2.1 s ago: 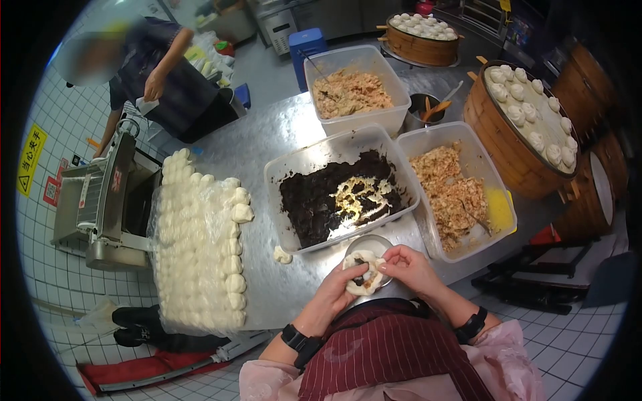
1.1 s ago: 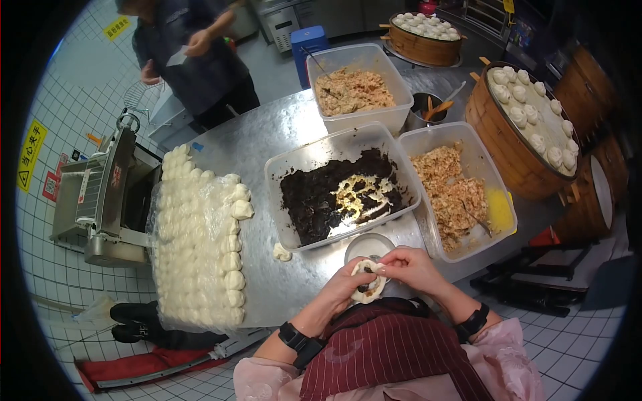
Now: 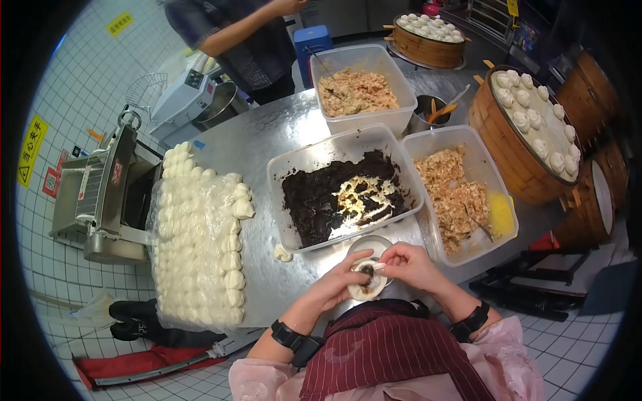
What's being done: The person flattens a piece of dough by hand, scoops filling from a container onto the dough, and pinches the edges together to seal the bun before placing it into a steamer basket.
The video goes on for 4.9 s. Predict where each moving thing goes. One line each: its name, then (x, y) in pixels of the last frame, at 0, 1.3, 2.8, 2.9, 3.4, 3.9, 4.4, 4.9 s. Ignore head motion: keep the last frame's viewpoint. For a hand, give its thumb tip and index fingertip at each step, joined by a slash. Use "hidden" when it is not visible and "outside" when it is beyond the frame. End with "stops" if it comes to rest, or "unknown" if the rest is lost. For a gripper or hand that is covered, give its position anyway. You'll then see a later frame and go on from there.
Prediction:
pleated filled bun: (367, 279) (368, 266) (363, 277) (362, 281) (358, 276) (361, 275) (360, 275) (360, 282)
left hand: (368, 274)/(376, 258) (367, 264)/(374, 249) (356, 239)/(368, 260) (361, 242)/(367, 261) (346, 238)/(371, 262) (345, 241)/(374, 261) (345, 238)/(376, 258) (351, 243)/(371, 266)
right hand: (380, 274)/(380, 262) (379, 265)/(382, 255) (370, 273)/(372, 264) (368, 277)/(369, 268) (372, 274)/(372, 264) (375, 274)/(372, 266) (376, 277)/(372, 270) (371, 280)/(364, 271)

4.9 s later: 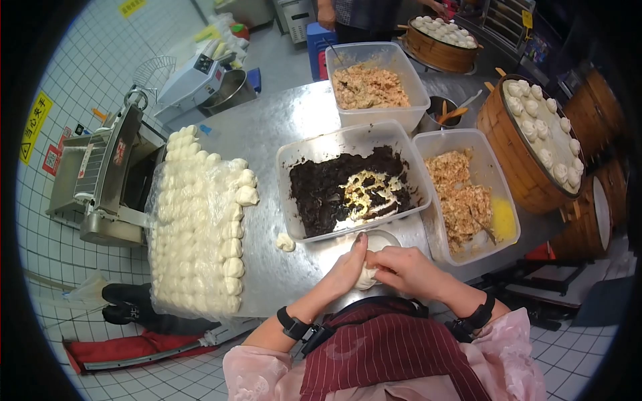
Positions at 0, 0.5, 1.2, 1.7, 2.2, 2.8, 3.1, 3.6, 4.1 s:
pleated filled bun: (366, 275) (365, 278) (358, 280) (354, 283) (355, 278) (354, 270) (352, 270) (307, 259) (240, 264)
left hand: (360, 235)/(376, 260) (363, 235)/(379, 269) (348, 234)/(382, 262) (335, 234)/(381, 266) (342, 233)/(378, 257) (343, 228)/(374, 257) (342, 229)/(368, 256) (284, 217)/(322, 240) (232, 222)/(243, 258)
right hand: (379, 274)/(372, 264) (383, 283)/(377, 278) (375, 288)/(368, 276) (375, 275)/(370, 264) (371, 272)/(366, 263) (369, 277)/(369, 266) (367, 275)/(367, 268) (317, 241)/(308, 225) (245, 225)/(235, 217)

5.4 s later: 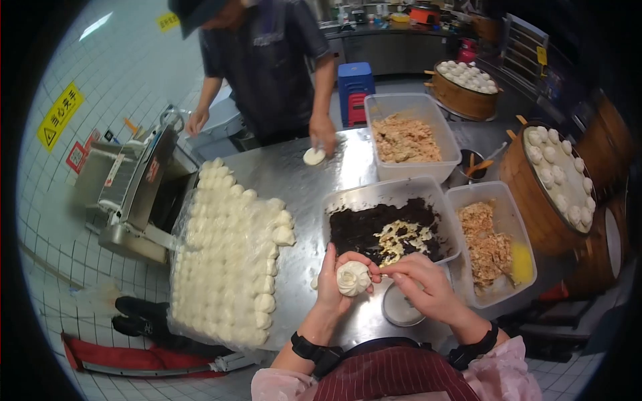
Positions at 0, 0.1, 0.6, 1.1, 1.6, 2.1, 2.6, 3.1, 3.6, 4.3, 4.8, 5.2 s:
pleated filled bun: (352, 278) (373, 276) (528, 228) (569, 151) hidden hidden hidden hidden hidden hidden hidden hidden
piece of white dough: (283, 219) (283, 219) (283, 219) (283, 219) (283, 219) (283, 219) (292, 221) (286, 214) (264, 301) (299, 332) (307, 324) (305, 324)
left hand: (328, 245)/(364, 262) (346, 243)/(382, 257) (458, 213)/(477, 226) (435, 200)/(446, 210) (387, 211)/(407, 212) (285, 294)/(294, 289) (257, 278)/(267, 275) (251, 275)/(262, 272) (246, 295)/(263, 290) (282, 325)/(292, 329) (291, 318)/(302, 323) (294, 307)/(302, 312)
right hand: (397, 285)/(387, 275) (405, 285)/(400, 261) (519, 238)/(520, 210) (562, 153)/(564, 145) (554, 138)/(556, 129) (360, 164)/(352, 156) (285, 216)/(295, 208) (277, 216)/(290, 211) (263, 310)/(264, 290) (302, 333)/(287, 320) (328, 341)/(311, 327) (328, 343)/(313, 330)

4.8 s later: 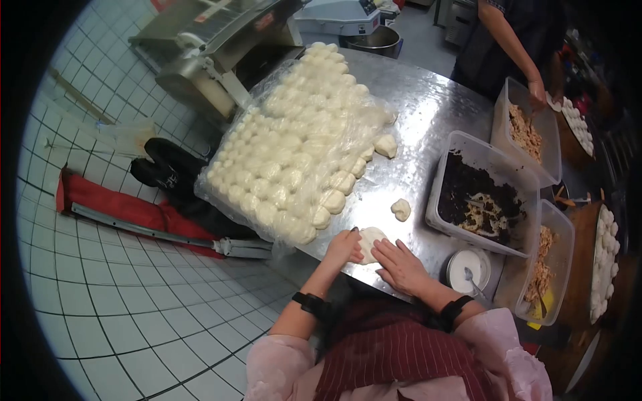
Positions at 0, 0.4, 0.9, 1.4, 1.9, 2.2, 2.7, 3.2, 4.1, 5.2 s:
piece of white dough: (369, 245) (369, 244) (365, 245) (397, 249) (535, 266) (550, 278) (538, 282) (537, 277) (564, 260) (542, 265)
metal filling spoon: hidden hidden hidden (561, 297) (547, 293) (571, 281) (554, 284) (552, 283) (590, 283) (553, 292)
left hand: (355, 231)/(359, 241) (366, 221)/(368, 230) (339, 213)/(343, 211) (387, 228)/(402, 231) (525, 253)/(525, 246) (541, 271)/(540, 263) (533, 278)/(530, 269) (533, 270)/(528, 264) (553, 254)/(552, 244) (532, 258)/(531, 248)
right hand: (382, 273)/(375, 250) (383, 276)/(377, 254) (369, 240)/(377, 232) (441, 244)/(444, 228) (540, 303)/(540, 303) (566, 297)/(566, 297) (543, 294)/(543, 293) (546, 293)/(542, 290) (579, 304)/(581, 299) (547, 308)/(547, 302)

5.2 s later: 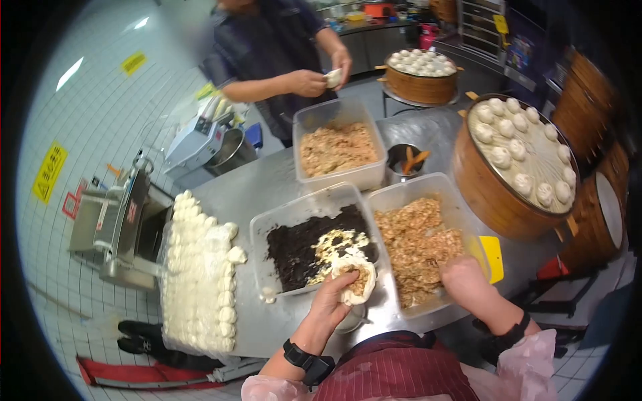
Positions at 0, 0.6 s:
piece of white dough: (353, 280) (260, 304)
left hand: (355, 274)/(356, 262) (250, 298)/(256, 290)
right hand: (452, 282)/(449, 276) (292, 261)/(299, 256)

